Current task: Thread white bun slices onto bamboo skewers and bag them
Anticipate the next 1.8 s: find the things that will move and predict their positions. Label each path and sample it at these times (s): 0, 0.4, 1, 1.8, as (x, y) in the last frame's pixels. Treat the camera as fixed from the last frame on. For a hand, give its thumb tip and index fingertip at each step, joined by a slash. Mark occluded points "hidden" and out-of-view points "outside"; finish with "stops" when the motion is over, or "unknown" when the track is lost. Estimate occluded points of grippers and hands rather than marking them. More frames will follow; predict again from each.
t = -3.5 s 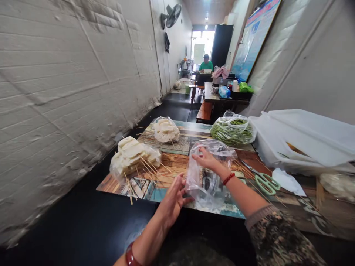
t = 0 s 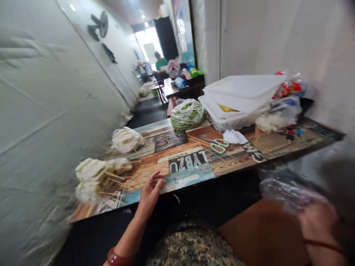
clear plastic bag: hidden (190, 137) (172, 153) (167, 152)
left hand: (163, 178)/(161, 172) (150, 187)/(148, 176) (161, 169)/(161, 170) (173, 172)/(167, 158)

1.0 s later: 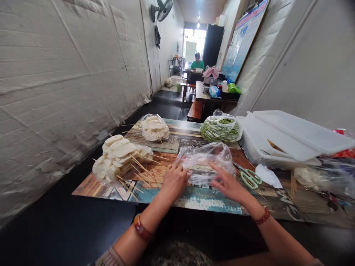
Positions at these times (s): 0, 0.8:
clear plastic bag: (206, 163) (198, 158)
left hand: (190, 175)/(188, 175) (199, 183)/(195, 164)
right hand: (214, 181)/(211, 166) (187, 154)/(184, 148)

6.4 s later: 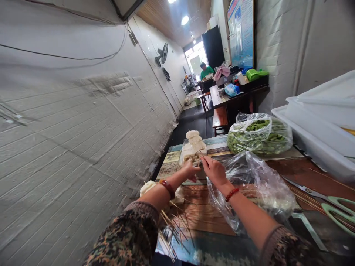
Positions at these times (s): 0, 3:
right hand: (202, 159)/(200, 162) (192, 164)/(191, 166)

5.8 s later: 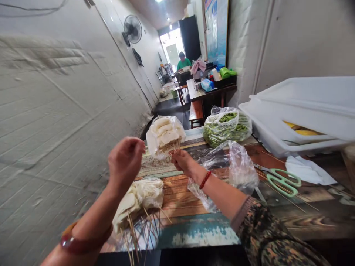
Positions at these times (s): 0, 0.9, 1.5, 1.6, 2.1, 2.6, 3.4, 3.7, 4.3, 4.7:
clear plastic bag: (230, 168) (230, 168) (210, 195) (208, 188) (199, 175) (208, 177) (228, 180) (226, 185) (223, 176) (222, 174)
large bundle of skewered bun slices: (166, 137) (207, 173) (212, 184) (211, 183) (206, 186) (213, 195) (209, 186) (211, 196) (198, 177) (191, 177)
left hand: (142, 146)/(145, 147) (206, 202)/(211, 191) (188, 174)/(187, 171) (193, 174)/(190, 171) (178, 158)/(181, 157) unknown
right hand: (169, 156)/(170, 155) (221, 202)/(227, 198) (231, 211)/(231, 203) (231, 210)/(230, 203) (227, 213)/(230, 208) (222, 214)/(224, 211) (232, 216)/(237, 219) (254, 214)/(253, 219) (204, 189)/(201, 167) (205, 187)/(201, 171)

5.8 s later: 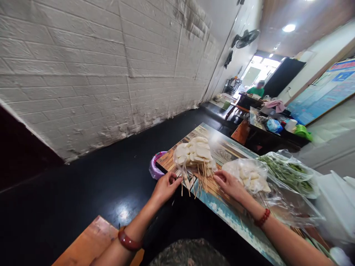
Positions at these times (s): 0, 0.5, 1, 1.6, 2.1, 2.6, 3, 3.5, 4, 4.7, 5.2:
clear plastic bag: (272, 196) (272, 196) (272, 196) (272, 196) (243, 182) (246, 178) (250, 180) (249, 180) (256, 181) (256, 182) (263, 184)
small bunch of skewered bun slices: (200, 149) (199, 150) (242, 150) (337, 201) (305, 203) (299, 191) (286, 184) (285, 190) (286, 192) (296, 195) (284, 189)
left hand: (182, 178)/(177, 180) (178, 185)/(177, 184) (183, 182)/(180, 181) (279, 178)/(286, 174) (281, 168)/(278, 169) (287, 161)/(279, 161) (291, 164)/(283, 166) (290, 168)/(287, 169) (302, 164)/(299, 167) (301, 170)/(297, 174) (309, 171)/(304, 174)
right hand: (213, 175)/(215, 178) (194, 169)/(194, 175) (251, 180)/(244, 184) outside/(348, 258) (339, 248)/(321, 254) (324, 223)/(304, 225) (309, 209)/(288, 211) (301, 215)/(282, 216) (308, 218)/(286, 221) (313, 220)/(288, 217) (297, 210)/(276, 212)

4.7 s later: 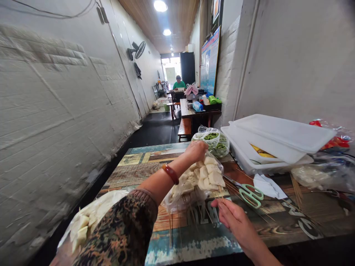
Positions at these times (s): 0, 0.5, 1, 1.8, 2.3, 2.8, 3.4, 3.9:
clear plastic bag: (190, 185) (195, 181) (194, 182) (187, 177) (183, 180) (185, 183) (187, 184) (174, 185)
large bundle of skewered bun slices: (184, 186) (184, 186) (184, 186) (184, 186) (184, 186) (182, 179) (182, 180) (172, 178)
small bunch of skewered bun slices: (211, 176) (202, 178) (203, 176) (205, 176) (201, 172) (203, 174) (202, 178) (188, 176)
left hand: (204, 151)/(206, 154) (208, 147)/(209, 151) (206, 152)/(206, 152) (178, 151)/(177, 155) (177, 159)/(178, 154) (176, 161)/(176, 158) (166, 185)/(168, 172) (159, 149)/(158, 140)
right hand: (218, 201)/(211, 209) (204, 204)/(200, 215) (210, 197)/(207, 201) (207, 194)/(207, 198) (205, 189)/(204, 199) (213, 170)/(214, 173) (207, 165)/(212, 171) (189, 152)/(197, 155)

